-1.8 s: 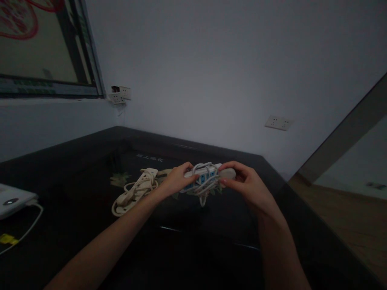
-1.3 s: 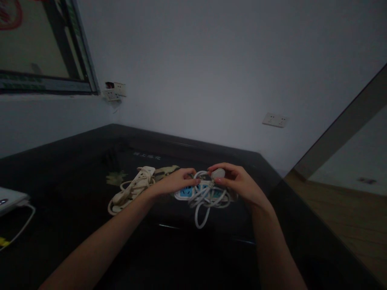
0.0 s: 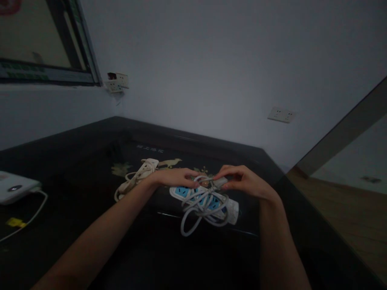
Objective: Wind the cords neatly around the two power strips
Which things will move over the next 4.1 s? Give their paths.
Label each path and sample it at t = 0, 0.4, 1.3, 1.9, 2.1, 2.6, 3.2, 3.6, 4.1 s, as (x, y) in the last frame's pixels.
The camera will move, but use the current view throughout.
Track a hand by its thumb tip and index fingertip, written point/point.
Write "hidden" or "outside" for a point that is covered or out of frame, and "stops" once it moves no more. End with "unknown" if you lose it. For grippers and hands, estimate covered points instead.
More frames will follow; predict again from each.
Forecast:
white power strip with blue sockets and cord: (203, 201) (196, 197) (186, 233) (176, 222) (174, 218) (168, 193) (168, 183) stops
left hand: (200, 189)/(206, 187) (193, 186)/(196, 184) (178, 215)/(185, 208) (172, 209)/(177, 208) (170, 206)/(175, 204) (161, 189)/(164, 190) (169, 190)/(167, 181) (153, 212)/(157, 196) (207, 231)/(203, 239)
right hand: (221, 188)/(213, 180) (214, 187)/(211, 181) (204, 216)/(200, 218) (191, 204)/(185, 196) (190, 201)/(183, 193) (197, 204)/(191, 194) (203, 230)/(195, 227) (203, 231)/(194, 228) (196, 219)/(186, 211)

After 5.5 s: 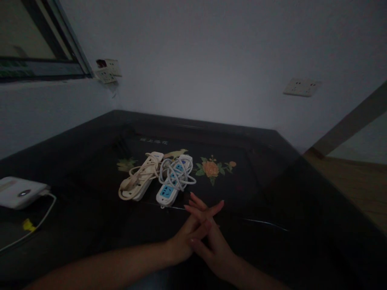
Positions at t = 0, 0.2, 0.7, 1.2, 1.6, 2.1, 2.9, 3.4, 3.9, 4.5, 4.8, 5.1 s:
left hand: (212, 225)/(221, 206) (212, 225)/(221, 206) (217, 247)/(217, 214) (219, 241)/(216, 216) (215, 257)/(234, 240) (215, 243)/(233, 225) (215, 239)/(233, 229) (213, 232)/(229, 216) (217, 246)/(233, 225) (215, 240)/(232, 225) (213, 234)/(227, 241) (213, 234)/(225, 245)

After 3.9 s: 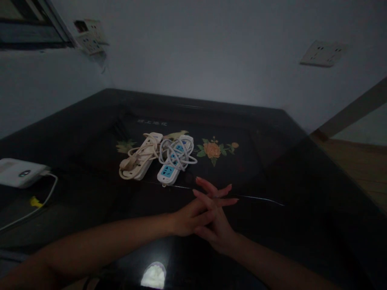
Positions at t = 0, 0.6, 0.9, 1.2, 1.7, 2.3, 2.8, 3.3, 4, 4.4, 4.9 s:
left hand: (219, 219)/(235, 201) (217, 214)/(234, 201) (215, 209)/(229, 215) (215, 209)/(226, 219) (217, 209)/(225, 219) (217, 209)/(224, 219) (217, 209)/(223, 219) (216, 209)/(223, 219) (216, 208)/(225, 218) stops
right hand: (194, 231)/(192, 193) (193, 224)/(189, 193) (191, 222)/(188, 193) (192, 221)/(188, 201) stops

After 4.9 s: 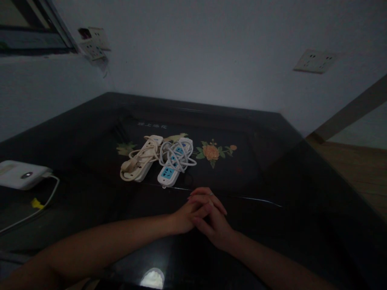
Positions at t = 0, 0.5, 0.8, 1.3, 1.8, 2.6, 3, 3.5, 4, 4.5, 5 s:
white power strip with blue sockets and cord: (176, 161) (176, 161) (176, 161) (176, 161) (176, 161) (174, 163) (178, 165) (212, 188) (221, 200) (215, 200) (208, 196)
left hand: (214, 207)/(224, 216) (214, 208)/(224, 216) (214, 207)/(224, 217) (215, 206)/(226, 217) (174, 171)/(181, 167) (165, 170)/(163, 153) (169, 174)/(167, 154) (200, 208)/(196, 174) (209, 230)/(203, 188) (188, 188)/(193, 181) (190, 176)/(188, 178)
right hand: (191, 218)/(188, 203) (192, 217)/(188, 203) (192, 216)/(188, 203) (192, 215)/(188, 202) (205, 193)/(202, 177) (178, 160)/(181, 151) (182, 165)/(185, 155) (222, 191)/(219, 177) (236, 207)/(230, 188) (236, 202)/(231, 184) (206, 188)/(204, 190)

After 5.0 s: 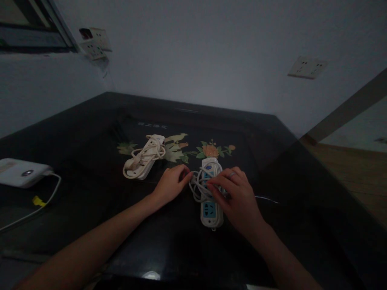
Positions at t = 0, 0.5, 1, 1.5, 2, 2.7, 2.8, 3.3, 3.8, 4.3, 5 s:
white power strip with blue sockets and cord: (211, 192) (211, 191) (214, 192) (214, 190) (216, 188) (214, 185) (213, 184) (212, 189) (225, 204) (227, 208) (217, 199)
left hand: (193, 174)/(190, 176) (196, 177)/(187, 186) (196, 178)/(190, 187) (194, 177)/(190, 185) (193, 179)/(191, 186) (193, 174)/(195, 179) (193, 173)/(195, 178) (193, 174)/(195, 177) (201, 171)/(203, 171) (252, 180)/(257, 177) (248, 152)/(242, 155)
right hand: (210, 183)/(208, 185) (211, 191)/(213, 194) (207, 190)/(212, 193) (219, 178)/(221, 187) (256, 185)/(261, 187) (276, 167)/(276, 168) (276, 168)/(272, 168) (261, 170)/(260, 165) (258, 179)/(252, 170) (259, 180)/(261, 177) (221, 181)/(223, 186)

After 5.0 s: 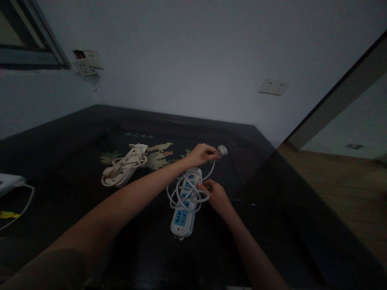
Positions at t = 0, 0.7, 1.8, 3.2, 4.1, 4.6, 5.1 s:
white power strip with blue sockets and cord: (187, 201) (186, 204) (208, 190) (204, 190) (199, 182) (191, 182) (197, 181)
left hand: (219, 158)/(216, 160) (203, 143)/(202, 145) (167, 177)/(168, 176) (178, 202)/(174, 211) (179, 191)/(177, 200) (179, 193)/(176, 198) (173, 178)/(171, 183)
right hand: (196, 185)/(199, 191) (192, 186)/(192, 193) (214, 175)/(216, 184) (210, 205)/(210, 204) (205, 187)/(207, 192) (195, 189)/(198, 192) (203, 183)/(206, 189)

